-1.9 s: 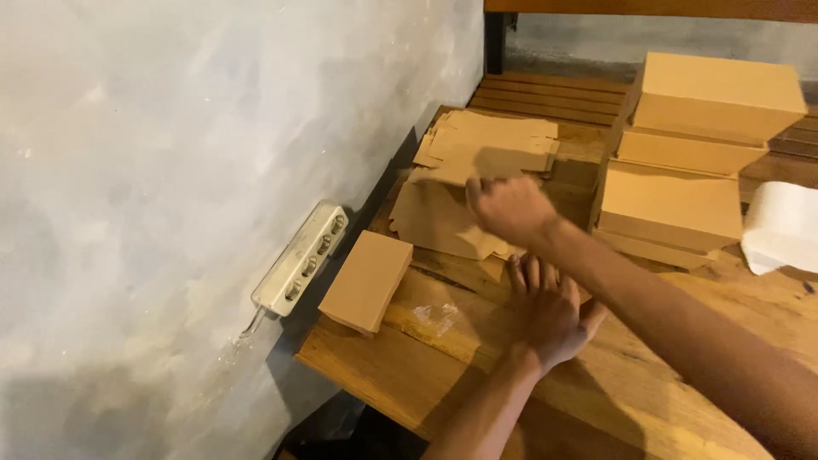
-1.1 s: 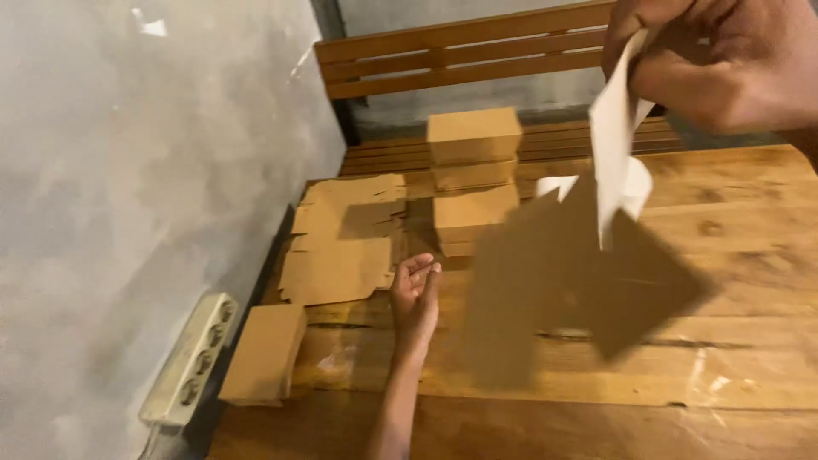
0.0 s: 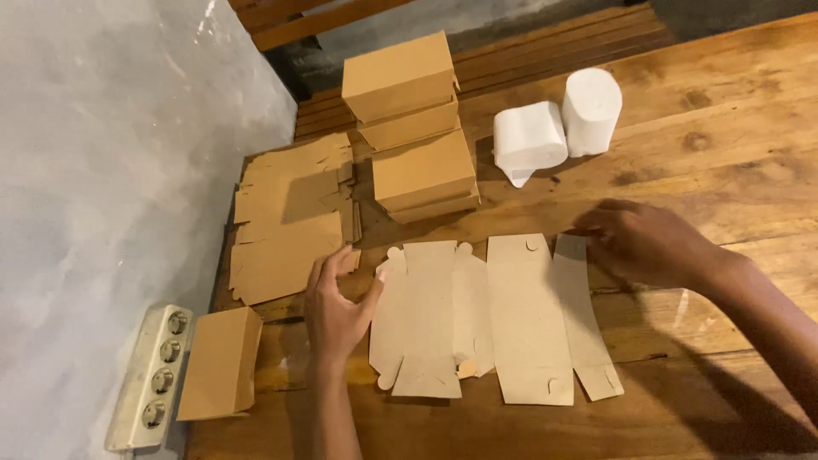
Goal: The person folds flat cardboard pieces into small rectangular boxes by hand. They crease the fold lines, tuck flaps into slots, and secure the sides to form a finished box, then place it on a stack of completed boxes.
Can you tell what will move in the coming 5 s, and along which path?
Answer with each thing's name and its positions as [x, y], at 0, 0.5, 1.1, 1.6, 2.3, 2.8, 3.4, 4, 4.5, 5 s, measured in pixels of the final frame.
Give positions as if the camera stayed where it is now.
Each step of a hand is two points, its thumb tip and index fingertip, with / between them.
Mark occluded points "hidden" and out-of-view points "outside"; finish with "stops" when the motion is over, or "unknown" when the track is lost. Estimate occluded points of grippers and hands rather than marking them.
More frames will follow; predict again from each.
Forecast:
flat die-cut cardboard box blank: [492, 319] [480, 315] [465, 308] [465, 309] [465, 312] [466, 314] stops
left hand: [380, 277]/[352, 248] [531, 353]/[534, 266] [517, 334]/[515, 265] [524, 340]/[514, 266] [518, 308]/[509, 274] [519, 308]/[508, 273] [519, 308]/[511, 275] [518, 308]/[510, 273] stops
right hand: [590, 242]/[573, 228] [553, 240]/[562, 245] [529, 260]/[517, 258] [522, 275]/[510, 221] [537, 348]/[511, 213] [537, 367]/[507, 228] [525, 261]/[528, 203] [527, 299]/[519, 214] [536, 341]/[514, 225] [537, 345]/[506, 229]

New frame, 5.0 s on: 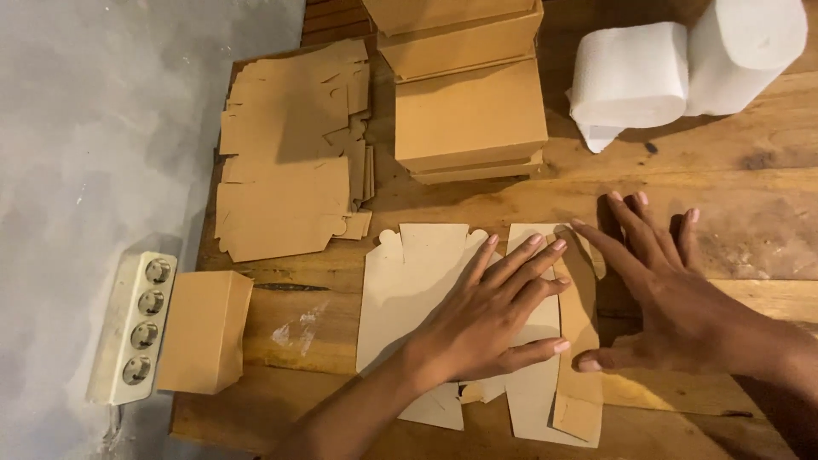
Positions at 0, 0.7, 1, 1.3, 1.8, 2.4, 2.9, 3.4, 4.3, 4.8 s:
flat die-cut cardboard box blank: [492, 330] [495, 328] [497, 330] [499, 333] [500, 338] [497, 352] [501, 364] [496, 345] [509, 358] [506, 354]
left hand: [568, 347]/[564, 286] [571, 358]/[567, 283] [568, 349]/[560, 284] [568, 353]/[560, 278] [561, 352]/[558, 279] [548, 354]/[549, 276] [465, 331]/[486, 298] [315, 222]/[387, 216] [572, 401]/[604, 300] [572, 402]/[582, 309]
right hand: [579, 368]/[572, 221] [592, 282]/[601, 200] [576, 365]/[572, 211] [577, 396]/[562, 235] [584, 277]/[576, 220] [594, 394]/[564, 267] [631, 356]/[622, 336] [624, 357]/[631, 343] [606, 340]/[597, 302] [586, 304]/[577, 248]

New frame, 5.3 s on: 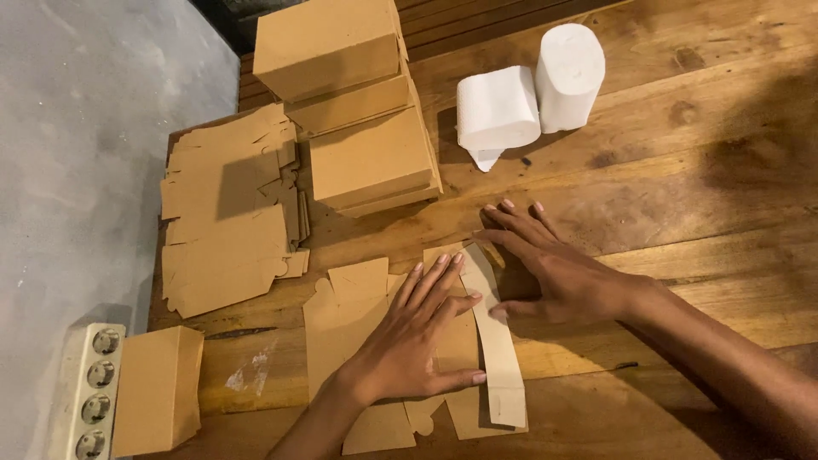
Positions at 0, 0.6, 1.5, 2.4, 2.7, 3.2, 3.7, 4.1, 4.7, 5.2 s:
flat die-cut cardboard box blank: [429, 348] [429, 349] [428, 348] [429, 347] [429, 348] [429, 348] [429, 349] [428, 350] [422, 358] [439, 308]
left hand: [486, 380]/[481, 301] [492, 383]/[484, 300] [491, 384]/[483, 303] [491, 382]/[485, 302] [492, 383]/[482, 303] [491, 385]/[481, 306] [488, 384]/[484, 304] [489, 386]/[483, 301] [442, 339]/[431, 306] [243, 385]/[290, 344]
right hand: [493, 314]/[471, 235] [505, 385]/[466, 246] [491, 308]/[478, 225] [493, 317]/[478, 225] [487, 273]/[487, 217] [494, 343]/[481, 225] [496, 346]/[478, 232] [488, 280]/[484, 225] [513, 322]/[492, 308] [570, 330]/[599, 337]

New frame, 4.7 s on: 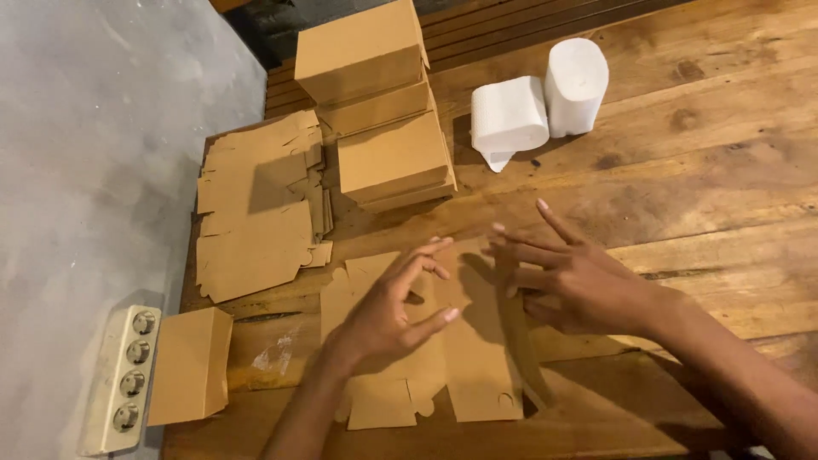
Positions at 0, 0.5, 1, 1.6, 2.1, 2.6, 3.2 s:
flat die-cut cardboard box blank: [437, 335] [453, 288] [460, 315] [474, 296] [472, 295] stops
left hand: [456, 316]/[446, 287] [275, 353]/[317, 321] [371, 285]/[380, 244] [490, 263]/[510, 224] [545, 372]/[539, 284] [538, 374]/[533, 278] [540, 379]/[536, 279]
right hand: [521, 304]/[501, 291] [574, 310]/[600, 316] [564, 350]/[567, 329] [573, 379]/[576, 369] [553, 389]/[535, 347] [545, 377]/[545, 312] [544, 354]/[544, 306]

